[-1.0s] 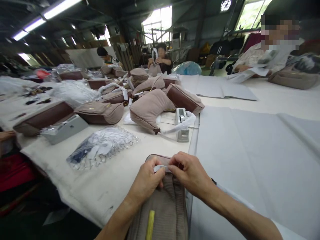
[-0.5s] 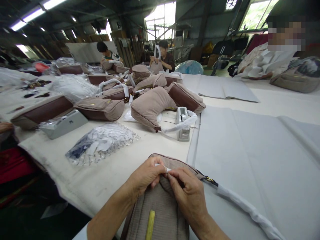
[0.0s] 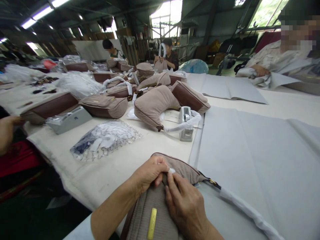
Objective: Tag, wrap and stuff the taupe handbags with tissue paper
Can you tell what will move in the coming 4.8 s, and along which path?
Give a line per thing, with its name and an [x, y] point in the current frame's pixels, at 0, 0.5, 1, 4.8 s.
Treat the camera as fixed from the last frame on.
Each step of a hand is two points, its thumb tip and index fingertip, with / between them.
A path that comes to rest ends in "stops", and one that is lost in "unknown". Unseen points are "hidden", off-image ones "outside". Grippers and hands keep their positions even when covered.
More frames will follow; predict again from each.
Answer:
taupe handbag with gold plate and wrapped strap: [159, 201] [159, 205] [159, 206] [117, 205]
left hand: [171, 168]/[166, 171] [170, 168]/[167, 170] [168, 166]/[170, 174] [97, 140]/[99, 141]
right hand: [170, 186]/[168, 174] [174, 174]/[170, 168] [173, 171]/[170, 175] [106, 194]/[113, 170]

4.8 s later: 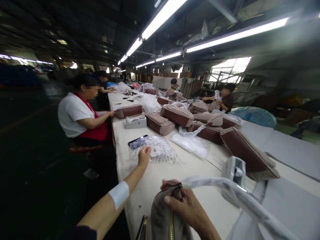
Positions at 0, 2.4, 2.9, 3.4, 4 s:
taupe handbag with gold plate and wrapped strap: [167, 215] outside outside outside outside
small white tissue wrap: hidden [226, 221] [223, 222] [221, 223] [213, 223]
left hand: [152, 147]/[152, 148] [224, 221]/[229, 228] [232, 233]/[242, 235] [224, 231]/[235, 222] [216, 224]/[228, 225]

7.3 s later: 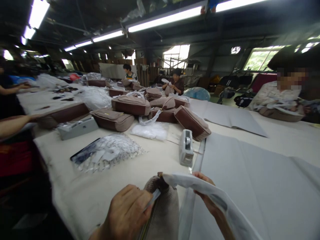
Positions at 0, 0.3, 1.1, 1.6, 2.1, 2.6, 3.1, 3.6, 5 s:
taupe handbag with gold plate and wrapped strap: [163, 212] [161, 227] [162, 233] [162, 237] outside outside outside outside [143, 207]
small white tissue wrap: [154, 197] [160, 200] [161, 199] [156, 204] [153, 211] [149, 208] [150, 207] [148, 209] hidden
left hand: [151, 201]/[154, 200] [154, 206]/[158, 204] [157, 206]/[160, 207] [156, 200]/[161, 202] [160, 211]/[159, 214] [155, 203]/[151, 216] [149, 205]/[153, 203] [149, 210]/[144, 229] [103, 163]/[105, 160]
right hand: [187, 176]/[190, 182] [173, 215]/[176, 221] [162, 207]/[165, 215] [164, 215]/[167, 214] [164, 219]/[166, 216] [155, 211]/[153, 208] [153, 206]/[155, 205] [154, 203]/[148, 215] unknown

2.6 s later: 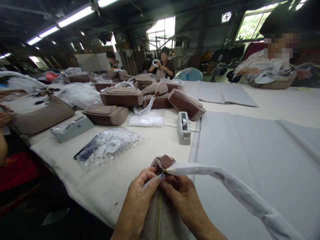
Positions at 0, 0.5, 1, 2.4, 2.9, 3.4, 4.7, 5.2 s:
taupe handbag with gold plate and wrapped strap: [162, 210] [156, 211] [159, 210] [151, 181] [151, 181] [151, 181] [155, 199] [159, 202]
small white tissue wrap: hidden hidden hidden hidden hidden [137, 175] [146, 175] [160, 173]
left hand: [160, 175]/[158, 185] [155, 177]/[159, 176] [156, 181]/[154, 195] [107, 154]/[108, 151] [107, 147]/[106, 148] [136, 176]/[138, 174] [140, 177]/[145, 175] [158, 174]/[161, 172]
right hand: [161, 180]/[159, 179] [159, 178]/[161, 177] [159, 175]/[156, 185] unknown

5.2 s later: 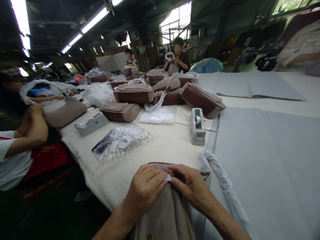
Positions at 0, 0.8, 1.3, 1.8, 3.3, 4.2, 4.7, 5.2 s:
taupe handbag with gold plate and wrapped strap: [165, 210] [162, 208] [159, 209] [158, 209] [162, 214] [174, 183] [172, 187] [166, 203]
small white tissue wrap: [167, 178] [166, 173] [164, 171] [159, 171] [157, 180] [167, 179] stops
piece of clear tape: hidden hidden hidden hidden hidden [200, 127] [200, 139] [189, 154]
left hand: [164, 179]/[168, 177] [164, 171]/[167, 173] [164, 170]/[166, 173] [161, 175]/[168, 173] [158, 181]/[161, 185] [168, 176]/[168, 181] [167, 178]/[168, 182] [158, 180]/[164, 182]
right hand: [172, 177]/[167, 171] [172, 173]/[170, 173] [167, 173]/[165, 174] [166, 173]/[166, 179] [164, 180]/[163, 182] [202, 123]/[201, 126] [201, 136]/[200, 139] [187, 151]/[191, 153]

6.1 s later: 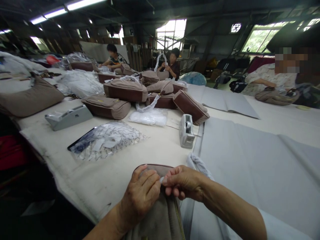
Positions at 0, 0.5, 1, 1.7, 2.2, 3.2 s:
taupe handbag with gold plate and wrapped strap: [158, 210] [160, 212] [160, 214] [156, 224] [155, 228] [153, 224]
small white tissue wrap: [162, 180] [162, 181] [159, 181] [154, 187] [154, 186] [148, 188]
left hand: [157, 184]/[162, 185] [156, 183]/[160, 187] [156, 179]/[158, 183] [160, 185]/[152, 185] [156, 186]/[156, 190] [159, 179]/[153, 190]
right hand: [163, 183]/[168, 185] [165, 186]/[166, 184] [164, 188]/[169, 180] [158, 190]/[163, 188] [159, 191]/[162, 185] [160, 186]/[155, 187]

